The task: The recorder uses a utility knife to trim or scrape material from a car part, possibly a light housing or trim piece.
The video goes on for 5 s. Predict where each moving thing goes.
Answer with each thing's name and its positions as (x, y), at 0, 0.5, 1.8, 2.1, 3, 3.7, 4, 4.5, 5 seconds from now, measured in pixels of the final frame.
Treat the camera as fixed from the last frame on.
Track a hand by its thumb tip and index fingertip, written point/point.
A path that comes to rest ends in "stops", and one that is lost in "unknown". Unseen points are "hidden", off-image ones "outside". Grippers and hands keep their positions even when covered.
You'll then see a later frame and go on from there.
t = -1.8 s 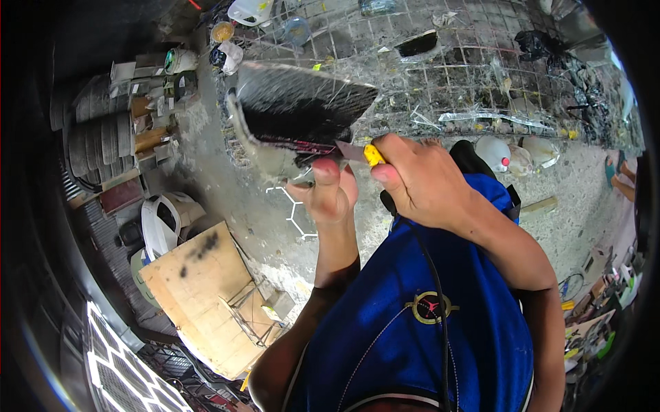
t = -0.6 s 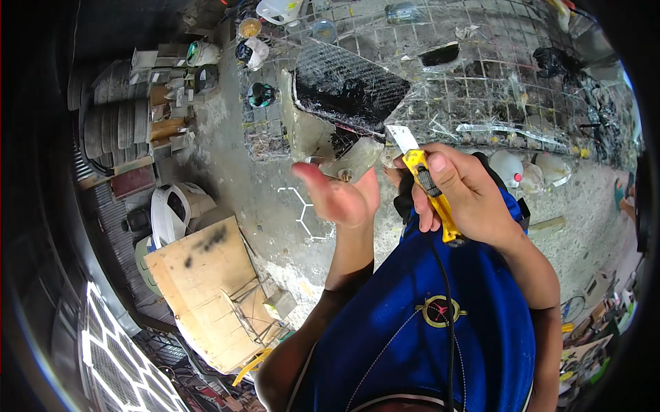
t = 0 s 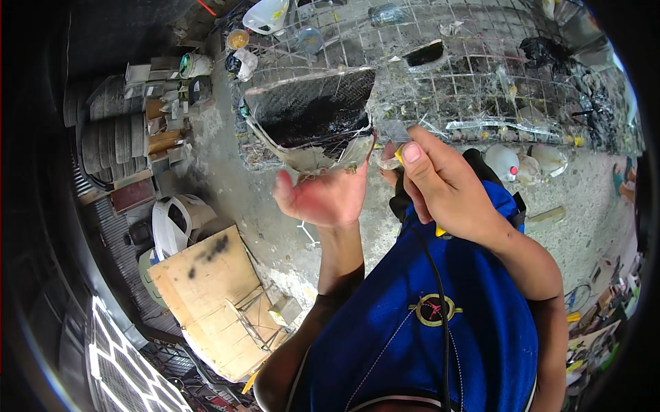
yellow utility knife: (404, 160) (396, 160) (386, 207) (386, 207) (410, 203) (357, 165) (346, 163) (371, 125) (410, 175)
carbon fiber part on grey mold: (312, 122) (330, 165) (354, 148) (360, 148) (384, 130) (311, 118) (312, 127) (291, 132) (293, 159)
left hand: (289, 178)/(291, 115) (245, 200)/(278, 158) (295, 178)/(324, 135) (290, 192)/(319, 148) (333, 150)/(378, 137) (272, 159)/(303, 118) (277, 167)/(313, 130) (288, 165)/(252, 145) (229, 191)/(240, 139)
right hand: (407, 146)/(394, 170) (398, 156)/(407, 183) (375, 165)/(373, 197) (380, 165)/(375, 198) (400, 153)/(392, 187) (368, 194)/(363, 149) (365, 202)/(358, 152) (392, 159)/(385, 122) (398, 180)/(385, 151)

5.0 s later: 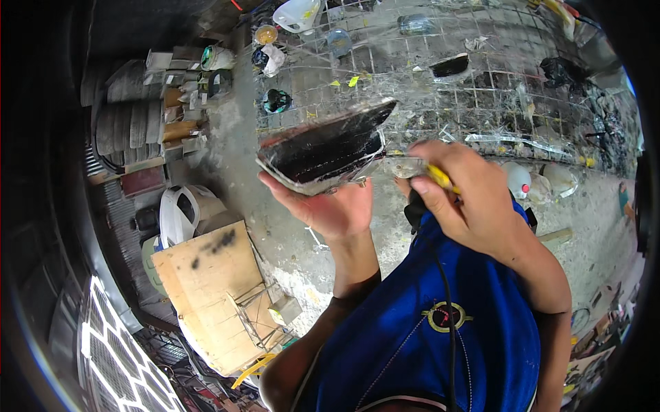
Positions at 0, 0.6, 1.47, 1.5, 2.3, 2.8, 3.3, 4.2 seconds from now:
yellow utility knife: (438, 177) (415, 192) (442, 119) (444, 120) (437, 160) (430, 217) (426, 221) (553, 240)
carbon fiber part on grey mold: (325, 152) (342, 174) (313, 154) (313, 155) (345, 140) (357, 147) (367, 149) hidden
left hand: (257, 178)/(274, 127) (274, 246)/(317, 184) (262, 180)/(281, 139) (264, 177)/(283, 138) (308, 164)/(326, 135) (342, 171)/(334, 158) (370, 178)/(348, 167) (411, 106)/(396, 89)
right hand: (426, 181)/(418, 152) (404, 213)/(410, 186) (443, 134)/(449, 126) (443, 136)/(447, 124) (438, 165)/(427, 147) (419, 158)/(407, 178) (410, 166)/(400, 191) (572, 221)/(568, 219)

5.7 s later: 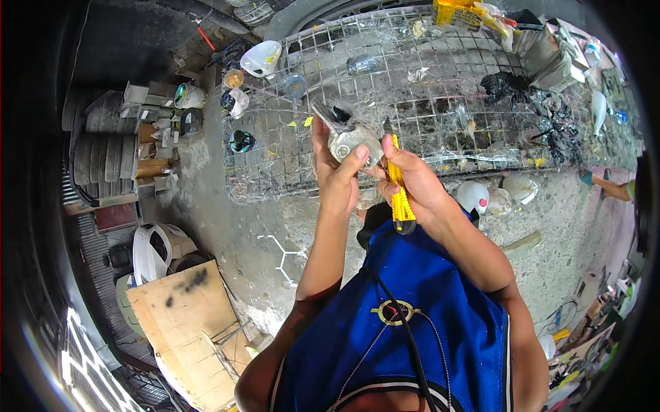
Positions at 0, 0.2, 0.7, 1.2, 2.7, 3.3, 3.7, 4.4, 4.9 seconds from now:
yellow utility knife: (397, 180) (403, 188) (368, 172) (365, 147) (350, 209) (334, 171) (320, 151) (391, 158) (387, 149)
carbon fiber part on grey mold with frayed edges: (348, 134) (339, 132) (312, 129) (294, 133) (305, 140) (299, 141) (294, 130) (373, 136) (367, 137)
left hand: (362, 149)/(325, 116) (345, 138)/(329, 114) (299, 156)/(316, 125) (255, 174)/(279, 121) (294, 193)/(297, 122) (301, 188)/(284, 149) (286, 167)/(285, 136) (354, 134)/(364, 150) (350, 147)/(354, 153)
right hand: (389, 132)/(380, 153) (389, 139)/(374, 153) (371, 187)/(369, 152) (362, 167)/(368, 134) (347, 231)/(348, 195) (334, 183)/(334, 166) (326, 161)/(330, 154) (386, 155)/(389, 153) (384, 148)/(386, 146)

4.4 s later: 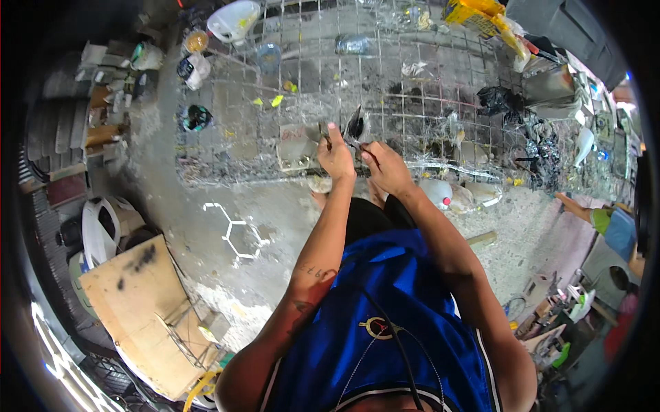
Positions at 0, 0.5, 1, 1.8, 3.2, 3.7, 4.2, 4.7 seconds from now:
yellow utility knife: (370, 157) (366, 145) (368, 123) (393, 125) (413, 147) (416, 162) (440, 157) (418, 166)
carbon fiber part on grey mold with frayed edges: (353, 129) (344, 128) (340, 117) (373, 120) (366, 126) (379, 135) (353, 140) (361, 147)
left hand: (330, 123)/(339, 143) (323, 137)/(327, 144) (322, 125)/(329, 126) (381, 144)/(364, 124) (372, 152)/(347, 136) (377, 175)/(360, 153) (367, 169)/(339, 145) (381, 186)/(351, 146)
right hand: (366, 154)/(368, 151) (364, 145)/(365, 142) (363, 124)/(369, 122) (385, 124)/(392, 123) (413, 157)/(418, 137) (394, 152)/(401, 159) (422, 166)/(421, 156) (413, 173)/(422, 173)

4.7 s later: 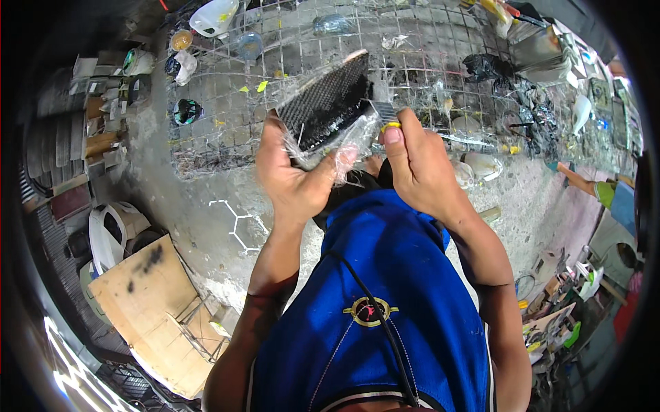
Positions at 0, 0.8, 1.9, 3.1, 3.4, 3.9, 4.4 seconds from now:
yellow utility knife: (391, 125) (399, 122) (378, 96) (380, 122) (391, 130) (394, 151) (419, 147)
carbon fiber part on grey mold with frayed edges: (326, 108) (349, 113) (338, 86) (288, 120) (303, 130) (268, 130) (287, 131)
left hand: (350, 145)/(317, 109) (350, 146)/(323, 121) (351, 124)/(324, 106) (309, 154)/(280, 139) (318, 161)/(285, 153) (289, 160)/(261, 144) (306, 164)/(278, 148)
right hand: (386, 131)/(397, 132) (394, 130)/(405, 139) (375, 104)/(388, 94) (379, 134)/(372, 119) (382, 131)/(368, 124) (397, 143)/(382, 113) (417, 138)/(399, 115)

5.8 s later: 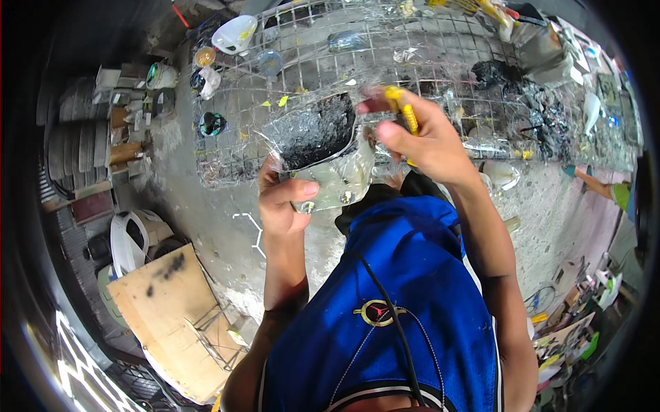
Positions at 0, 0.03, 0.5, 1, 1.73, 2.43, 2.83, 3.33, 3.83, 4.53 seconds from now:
yellow utility knife: (404, 115) (401, 113) (370, 142) (423, 92) (410, 112) (365, 129) (358, 142) (389, 97) (377, 137) (382, 156)
carbon fiber part on grey mold with frayed edges: (320, 147) (320, 146) (304, 138) (307, 141) (295, 137) (324, 143) (312, 149) (289, 161) (290, 154) (319, 184)
left hand: (309, 188)/(305, 134) (307, 189)/(306, 133) (317, 181)/(297, 131) (337, 166)/(303, 144) (322, 170)/(288, 129) (335, 178)/(315, 150) (318, 179)/(308, 144) (282, 200)/(272, 169) (288, 196)/(274, 147) (320, 212)/(295, 196)
right hand: (391, 116)/(376, 97) (381, 123)/(364, 106) (383, 161)/(381, 120) (397, 125)/(402, 103) (399, 116)/(406, 75) (367, 139)/(373, 119) (366, 154)/(369, 134) (390, 107)/(393, 107) (381, 158)/(372, 114) (407, 166)/(377, 135)

